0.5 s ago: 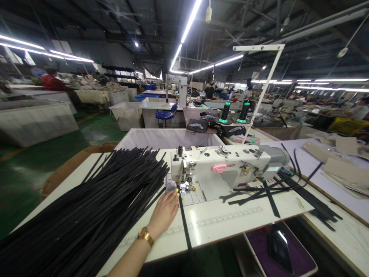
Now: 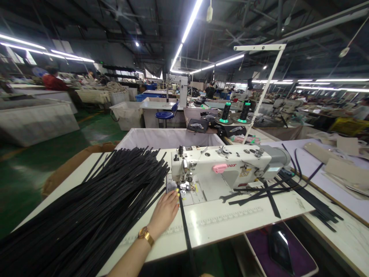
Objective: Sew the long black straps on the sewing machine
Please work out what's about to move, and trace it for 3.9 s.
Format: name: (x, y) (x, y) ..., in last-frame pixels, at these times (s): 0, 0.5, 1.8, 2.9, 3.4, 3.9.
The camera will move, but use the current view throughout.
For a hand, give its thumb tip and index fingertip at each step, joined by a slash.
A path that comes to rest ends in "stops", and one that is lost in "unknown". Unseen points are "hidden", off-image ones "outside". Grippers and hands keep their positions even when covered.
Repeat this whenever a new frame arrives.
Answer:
orange-handled thread snips: hidden (198, 253) (199, 217) stops
left hand: (177, 204)/(181, 195) (177, 204)/(181, 196) (177, 203)/(181, 195) (172, 188)/(176, 184) unknown

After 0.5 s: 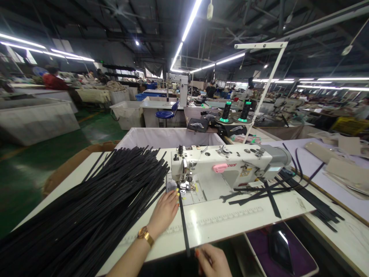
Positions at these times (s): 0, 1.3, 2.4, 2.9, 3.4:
orange-handled thread snips: (198, 253) (199, 217) stops
left hand: (177, 203)/(181, 195) (177, 203)/(181, 195) (172, 187)/(176, 184) unknown
right hand: (195, 247)/(198, 269) (200, 215)/(199, 218) stops

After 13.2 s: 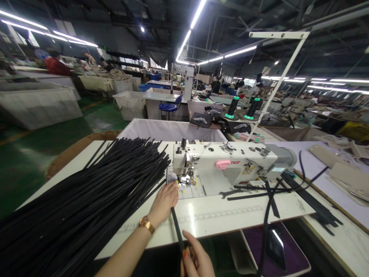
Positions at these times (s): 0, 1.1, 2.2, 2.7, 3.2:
long black strap: (178, 233) (183, 222) (184, 222) (181, 206) (181, 201)
orange-handled thread snips: (187, 253) (186, 201) (189, 204) (188, 225) (186, 203)
right hand: (184, 248)/(181, 234) (183, 202)/(179, 203) (185, 204)/(181, 197) (184, 219)/(183, 210) (184, 201)/(181, 210)

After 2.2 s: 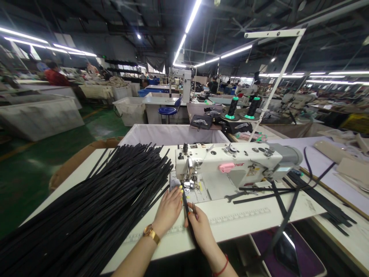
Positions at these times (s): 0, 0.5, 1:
long black strap: (190, 229) (186, 213) (186, 208)
orange-handled thread snips: (194, 211) (194, 233) (191, 210)
right hand: (190, 211)/(186, 203) (190, 227)/(189, 217) (188, 208)/(187, 218)

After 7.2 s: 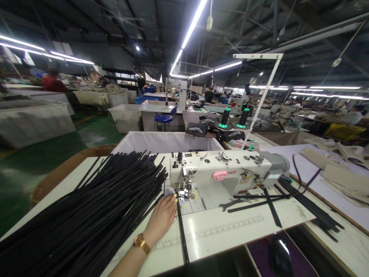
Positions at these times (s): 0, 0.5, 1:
long black strap: (182, 236) (182, 237) (179, 218)
orange-handled thread snips: hidden (201, 256) (202, 223)

